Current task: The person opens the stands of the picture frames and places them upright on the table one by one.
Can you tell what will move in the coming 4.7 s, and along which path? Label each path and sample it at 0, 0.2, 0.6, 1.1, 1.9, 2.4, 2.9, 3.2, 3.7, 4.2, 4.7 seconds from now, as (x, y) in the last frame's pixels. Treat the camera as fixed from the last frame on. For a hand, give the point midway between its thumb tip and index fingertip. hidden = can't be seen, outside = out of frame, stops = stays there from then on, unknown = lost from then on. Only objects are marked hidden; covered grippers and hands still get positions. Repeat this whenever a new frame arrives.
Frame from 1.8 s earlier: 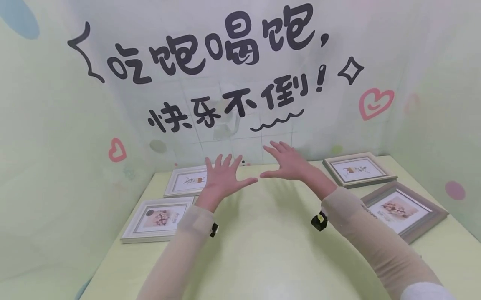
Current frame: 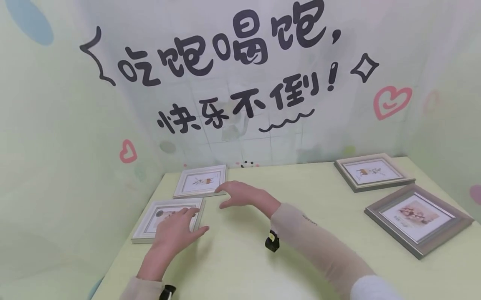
white picture frame with pink flower print: (169, 219) (169, 219) (169, 219) (168, 219) (171, 222) (169, 226) (171, 226) (169, 219) (177, 197) (203, 168) (239, 156)
left hand: (197, 218) (191, 221) (185, 236) (180, 244) (164, 254) (155, 257) (155, 256) (156, 254) (164, 232) (186, 204) (219, 189)
right hand: (211, 199) (204, 202) (195, 206) (190, 207) (199, 215) (194, 219) (194, 219) (197, 217) (206, 200) (230, 178) (261, 168)

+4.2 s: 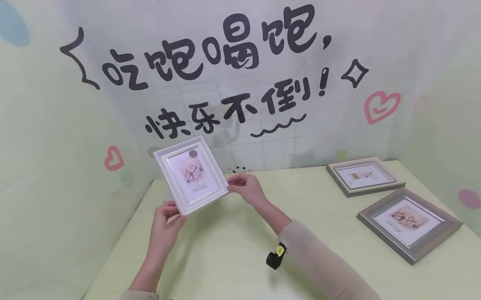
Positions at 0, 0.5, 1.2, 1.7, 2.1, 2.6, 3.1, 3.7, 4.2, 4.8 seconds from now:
white picture frame with pink flower print: (192, 175) (231, 161) (254, 161) (259, 167) (259, 171) (259, 174) (258, 173) (259, 175) stops
left hand: (175, 213) (210, 196) (230, 185) (236, 188) (237, 191) (238, 195) (236, 193) (227, 173) (260, 166) (263, 167)
right hand: (222, 185) (253, 174) (273, 177) (276, 184) (277, 186) (275, 183) (275, 180) (276, 181) (276, 182) (278, 188)

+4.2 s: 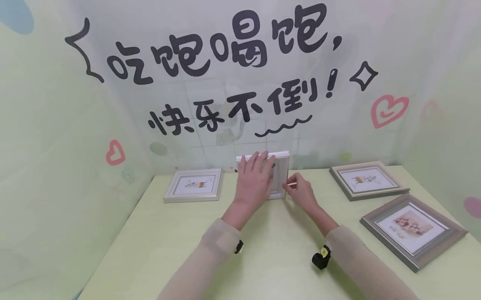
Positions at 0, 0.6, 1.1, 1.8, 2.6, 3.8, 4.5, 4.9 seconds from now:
white picture frame with pink flower print: (264, 177) (263, 179) (260, 185) (256, 190) (250, 194) stops
left hand: (265, 166) (267, 167) (267, 176) (259, 181) (249, 186) (243, 187) stops
right hand: (279, 183) (281, 189) (279, 199) (270, 211) (256, 200) (244, 184) (251, 190) (258, 207)

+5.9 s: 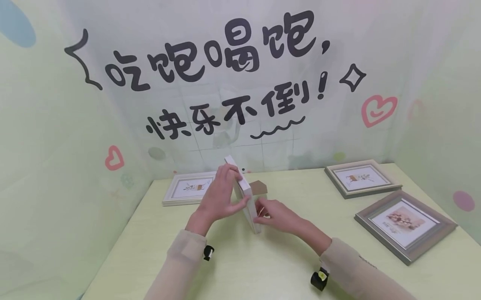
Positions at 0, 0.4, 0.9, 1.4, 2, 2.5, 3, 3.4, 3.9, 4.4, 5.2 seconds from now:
white picture frame with pink flower print: (243, 195) (243, 194) (244, 193) (246, 189) (250, 180) (248, 177) (250, 181) stops
left hand: (237, 187) (218, 161) (227, 173) (223, 176) (223, 176) (224, 179) (227, 185) (227, 185) (223, 185) (223, 187) (207, 195)
right hand: (247, 215) (248, 215) (249, 214) (259, 206) (266, 190) (263, 187) (261, 192) (264, 192) (264, 192) stops

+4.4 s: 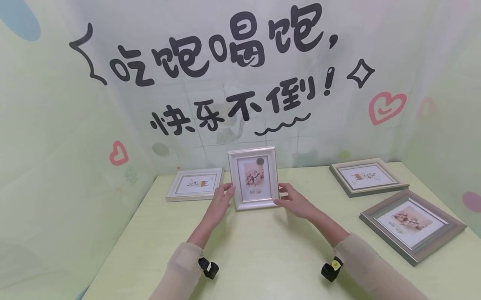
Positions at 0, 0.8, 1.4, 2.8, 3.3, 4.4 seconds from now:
white picture frame with orange vase print: (196, 184) (196, 184) (196, 184) (183, 199) (183, 199) (189, 201)
left hand: (226, 184) (210, 192) (215, 193) (167, 220) (167, 220) (162, 230)
right hand: (269, 192) (271, 191) (252, 198) (206, 201) (204, 199) (210, 218)

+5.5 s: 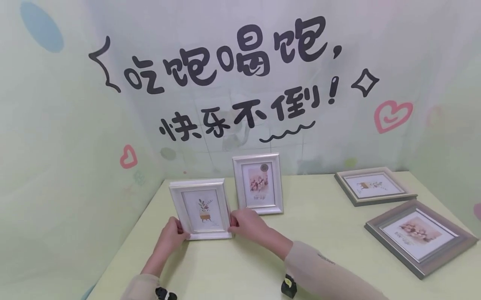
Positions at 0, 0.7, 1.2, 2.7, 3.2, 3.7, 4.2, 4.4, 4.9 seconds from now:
white picture frame with orange vase print: (202, 211) (209, 216) (209, 220) (207, 231) stops
left hand: (179, 231) (180, 217) (189, 203) (206, 222) (206, 222) (206, 221) (209, 220) (209, 220) (174, 201)
right hand: (225, 229) (231, 232) (227, 235) (206, 226) (208, 223) (214, 226) (228, 251) (223, 255) (222, 251)

